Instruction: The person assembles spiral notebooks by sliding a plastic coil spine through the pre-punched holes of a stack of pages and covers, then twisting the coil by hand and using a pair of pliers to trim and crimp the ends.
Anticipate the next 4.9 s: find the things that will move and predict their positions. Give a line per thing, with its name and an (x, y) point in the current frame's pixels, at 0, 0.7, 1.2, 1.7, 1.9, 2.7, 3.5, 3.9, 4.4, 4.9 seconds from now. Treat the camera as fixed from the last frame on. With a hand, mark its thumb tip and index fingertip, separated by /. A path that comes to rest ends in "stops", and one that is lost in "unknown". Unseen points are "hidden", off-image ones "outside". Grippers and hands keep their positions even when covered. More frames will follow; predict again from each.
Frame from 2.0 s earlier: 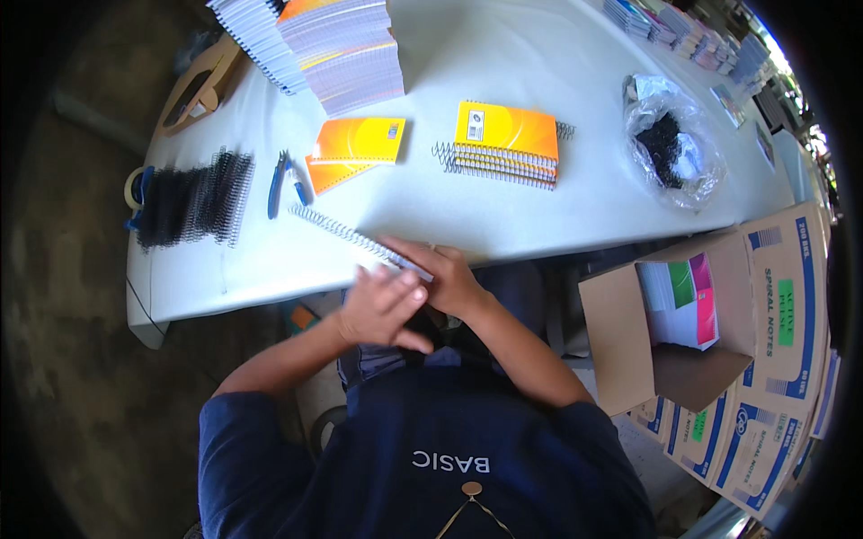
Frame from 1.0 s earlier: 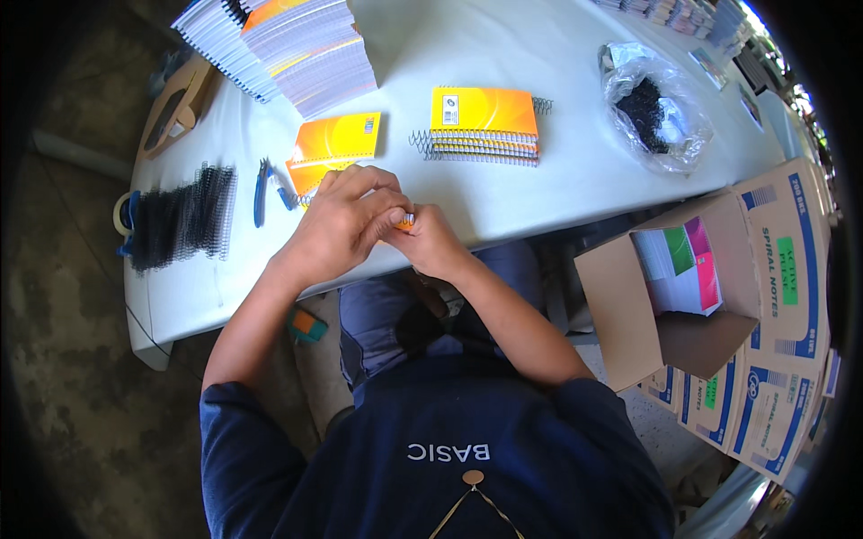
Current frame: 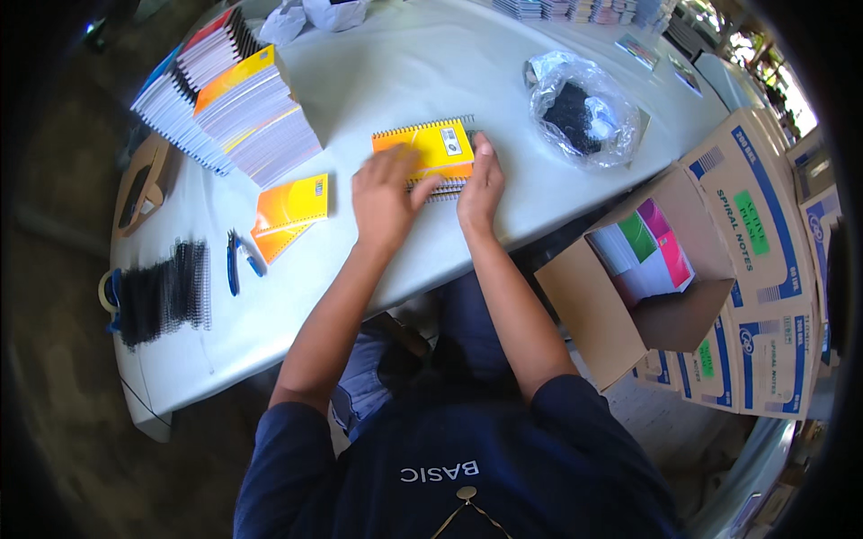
yellow-orange notebook: (293, 201) (293, 201) (293, 201) (324, 248) (351, 244) (362, 244) (359, 250) (352, 270) (347, 309) (360, 299)
black spiral coil: hidden hidden hidden hidden hidden (285, 261) (267, 249) (263, 256) (271, 309) (298, 288)
left hand: (416, 170)/(400, 148) (368, 151)/(378, 166) (368, 158)/(362, 154) (270, 243)/(287, 233) (300, 262)/(297, 234) (280, 258)/(292, 278) (294, 247)/(291, 248) (342, 302)/(301, 245) (329, 318)/(253, 286) (382, 360)/(339, 298)
right hand: (482, 146)/(478, 137) (464, 137)/(468, 134) (467, 143)/(485, 134) (335, 271)/(318, 246) (358, 255)/(352, 240) (368, 249)/(350, 234) (366, 252)/(348, 238) (362, 273)/(347, 256) (359, 305)/(333, 297) (364, 297)/(338, 284)

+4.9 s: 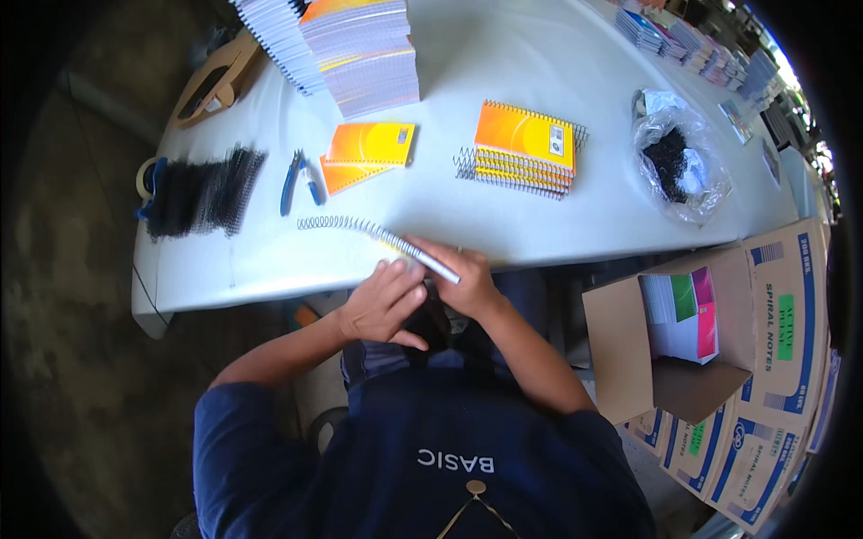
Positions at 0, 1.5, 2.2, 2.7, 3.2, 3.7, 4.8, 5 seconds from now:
yellow-orange notebook: (415, 257) (468, 196) (531, 129) stops
yellow-orange notebook: (372, 143) hidden (404, 186) (414, 252) (455, 205) (402, 226) (405, 214) (402, 212)
yellow-orange notebook: (348, 174) hidden hidden (435, 309) (374, 166) stops
black spiral coil: (356, 226) (469, 176) (520, 150) stops
black spiral coil: hidden hidden hidden hidden hidden (239, 189) (296, 171) (331, 216)
left hand: (418, 325)/(398, 249) (439, 193)/(435, 160) (395, 210)/(387, 172) (399, 237)/(388, 198) (360, 154)/(339, 127) (279, 179)/(271, 168) (302, 175)/(305, 182) (338, 199)/(342, 224)
right hand: (424, 256)/(404, 235) (491, 207)/(506, 166) (442, 290)/(427, 286) (418, 265)/(417, 245) (484, 219)/(486, 207) (437, 223)/(435, 186) (431, 225)/(419, 201) (430, 221)/(418, 196)

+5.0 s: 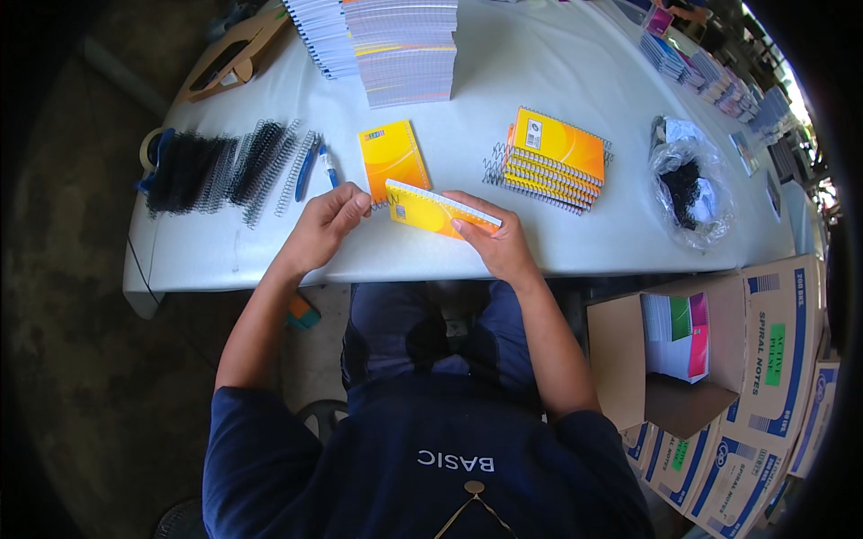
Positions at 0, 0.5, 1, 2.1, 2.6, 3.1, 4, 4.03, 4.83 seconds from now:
yellow-orange notebook: (438, 212) (435, 215) (426, 234) (406, 264) (415, 235) (411, 233) (567, 93) (569, 116) (555, 142)
yellow-orange notebook: (394, 159) (394, 159) (394, 159) (394, 159) (394, 159) (394, 159) (394, 159) (394, 159) (439, 233)
black spiral coil: (353, 208) (344, 186) (351, 194) (361, 232) (393, 218) (394, 224) (583, 76) (576, 97) (563, 123)
left hand: (363, 191)/(362, 216) (372, 186)/(362, 184) (415, 291)/(389, 212) (451, 322)/(430, 233) (455, 266)/(465, 239) (454, 254)/(467, 232) (565, 136)/(568, 115) (571, 142)/(576, 121) (395, 235)/(399, 190)
right hand: (455, 223)/(445, 196) (454, 225)/(445, 203) (443, 246)/(434, 221) (424, 274)/(416, 242) (430, 252)/(426, 232) (430, 251)/(428, 240) (626, 166)/(622, 147) (627, 168)/(622, 150) (455, 249)/(451, 222)

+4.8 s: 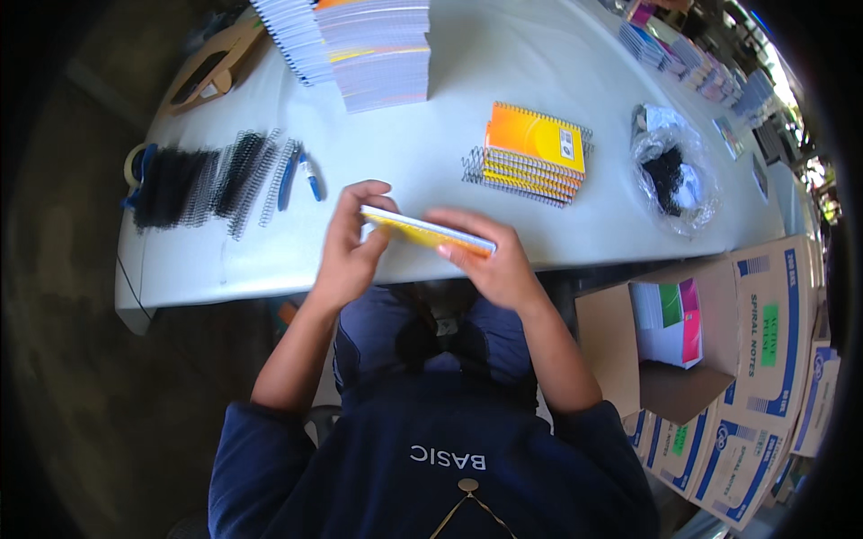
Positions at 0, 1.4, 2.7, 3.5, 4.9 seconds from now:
yellow-orange notebook: (426, 233) (440, 210) (390, 239) (373, 275) (401, 241)
black spiral coil: (276, 182) (352, 190) (354, 191) (329, 233) (333, 207)
left hand: (382, 238)/(385, 192) (372, 184)/(370, 198) (394, 251)/(350, 178) (380, 273)/(301, 204) (387, 190)/(320, 124)
right hand: (442, 249)/(438, 222) (455, 221)/(442, 197) (424, 258)/(407, 225) (395, 284)/(377, 260) (416, 246)/(400, 222)

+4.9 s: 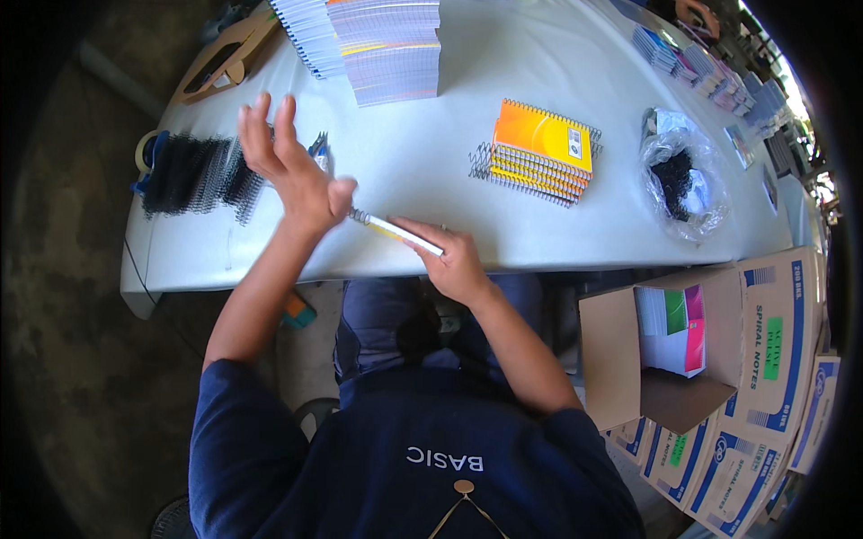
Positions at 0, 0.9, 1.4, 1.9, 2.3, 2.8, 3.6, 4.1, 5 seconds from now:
yellow-orange notebook: (399, 236) (395, 252) (385, 240) (384, 229) (382, 224) (564, 127) (547, 136) (550, 151) (554, 145)
black spiral coil: (328, 198) (349, 223) (358, 220) (366, 218) (366, 213) (574, 123) (534, 156) (526, 172) (546, 170)
left hand: (384, 185)/(319, 119) (412, 270)/(350, 179) (415, 346)/(408, 265) (417, 255)/(426, 217) (414, 252)/(426, 230) (515, 128)/(502, 101) (563, 103)/(526, 98) (568, 121)/(528, 126) (509, 126)/(506, 134)
right hand: (414, 241)/(397, 217) (402, 264)/(391, 235) (402, 255)/(395, 227) (398, 246)/(397, 227) (397, 245)/(399, 233) (580, 142)/(588, 116) (559, 204)/(517, 193) (568, 150)/(530, 128) (592, 171)/(598, 165)

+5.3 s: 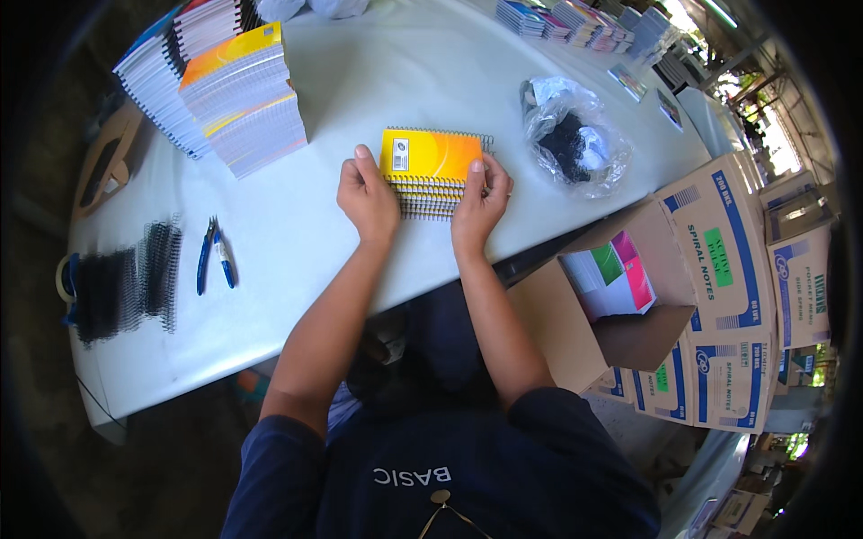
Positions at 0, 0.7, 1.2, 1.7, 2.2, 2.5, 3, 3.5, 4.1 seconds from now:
yellow-orange notebook: (431, 155) (417, 141) stops
yellow-orange notebook: (232, 53) (232, 53) (232, 54) (341, 250) (345, 246) (342, 251) (336, 267) (331, 307) (337, 314)
stack of yellow spiral notebooks: (431, 186) (418, 170) stops
black spiral coil: (429, 181) (413, 168) stops
black spiral coil: hidden hidden hidden (168, 266) (211, 244) (250, 259) (249, 256) (261, 282) (269, 297)
left hand: (363, 149)/(376, 177) (361, 147)/(367, 151) (202, 92)/(198, 77) (179, 252)/(168, 254) (218, 242)/(225, 243) (264, 253)/(264, 267) (294, 279)/(278, 225) (351, 375)/(308, 311) (372, 400)/(339, 323)
right hand: (475, 165)/(484, 160) (459, 143)/(467, 131) (418, 188)/(471, 146) (356, 257)/(344, 237) (353, 250)/(342, 231) (353, 255)/(340, 237) (351, 270)/(337, 253) (348, 310)/(331, 293) (344, 318)/(325, 290)

